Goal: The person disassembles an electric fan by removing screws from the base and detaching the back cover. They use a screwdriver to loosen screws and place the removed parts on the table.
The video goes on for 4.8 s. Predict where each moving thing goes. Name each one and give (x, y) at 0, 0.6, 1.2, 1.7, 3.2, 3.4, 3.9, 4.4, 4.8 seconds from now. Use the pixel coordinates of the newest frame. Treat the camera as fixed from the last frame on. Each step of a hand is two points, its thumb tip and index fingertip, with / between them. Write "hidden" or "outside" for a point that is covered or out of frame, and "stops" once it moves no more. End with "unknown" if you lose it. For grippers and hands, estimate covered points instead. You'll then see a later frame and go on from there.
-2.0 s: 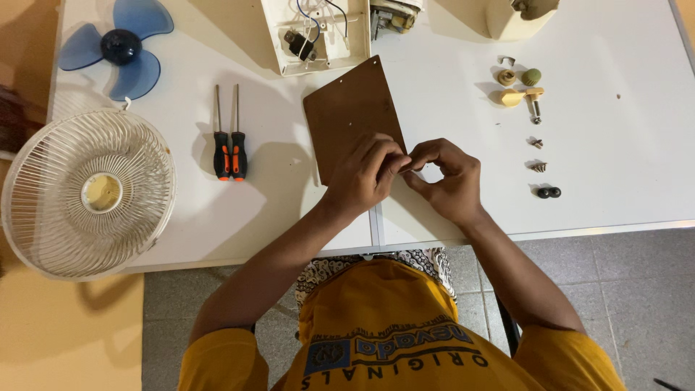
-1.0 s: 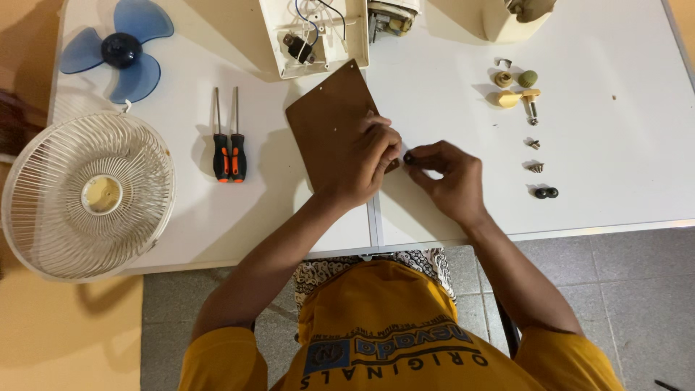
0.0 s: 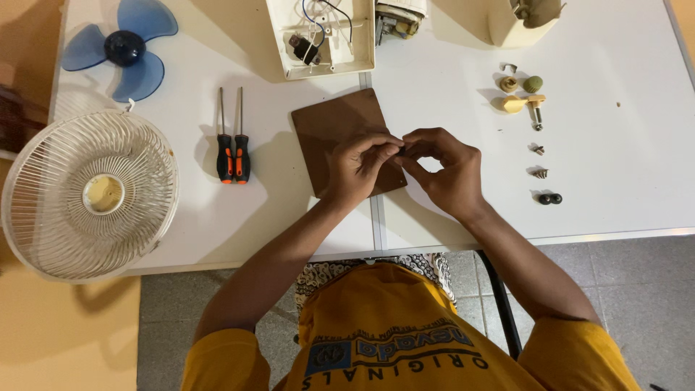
small black rubber foot: (401, 150) (398, 148) (383, 138) (382, 140) (388, 147) stops
left hand: (394, 147)/(396, 143) (392, 152)/(397, 142) (378, 147)/(371, 132) (375, 146)/(372, 140) (386, 158)/(381, 149) stops
right hand: (399, 161)/(407, 137) (401, 156)/(406, 144) (395, 145)/(395, 136) (389, 146)/(391, 137) (397, 141)/(395, 153) (399, 134)/(398, 155) (394, 150)/(398, 142) stops

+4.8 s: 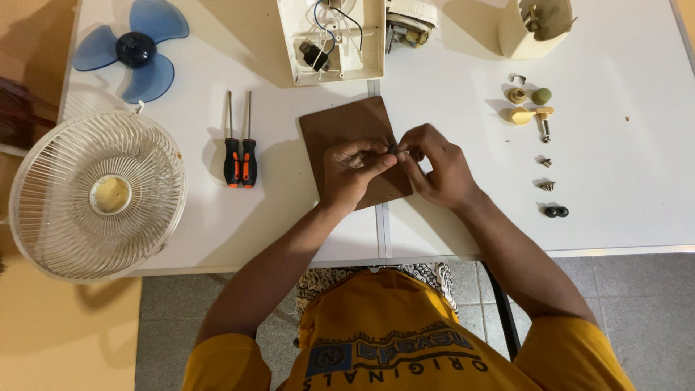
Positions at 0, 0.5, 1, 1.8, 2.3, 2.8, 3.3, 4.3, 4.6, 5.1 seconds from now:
brown square cover plate: (356, 153) (356, 153) (356, 153) (356, 153) (356, 153) (356, 153) (356, 153) (356, 153) (356, 153) (357, 132)
small black rubber foot: (392, 150) (394, 149) (394, 150) (404, 151) (565, 197) (568, 228) (567, 221) (561, 216) stops
left hand: (390, 159)/(384, 152) (391, 158)/(385, 150) (391, 159)/(387, 150) (393, 152)/(398, 148) (525, 212)/(534, 192) (555, 217)/(561, 203) (554, 216)/(549, 202) (416, 140)/(412, 134) (314, 144)/(300, 140) (309, 134)/(303, 125)
right hand: (401, 155)/(405, 145) (402, 158)/(408, 146) (402, 156)/(406, 151) (403, 161)/(409, 146) (567, 202)/(566, 194) (573, 237)/(576, 226) (570, 228)/(589, 212) (467, 166)/(465, 154) (400, 139)/(404, 135) (404, 128)/(403, 121)

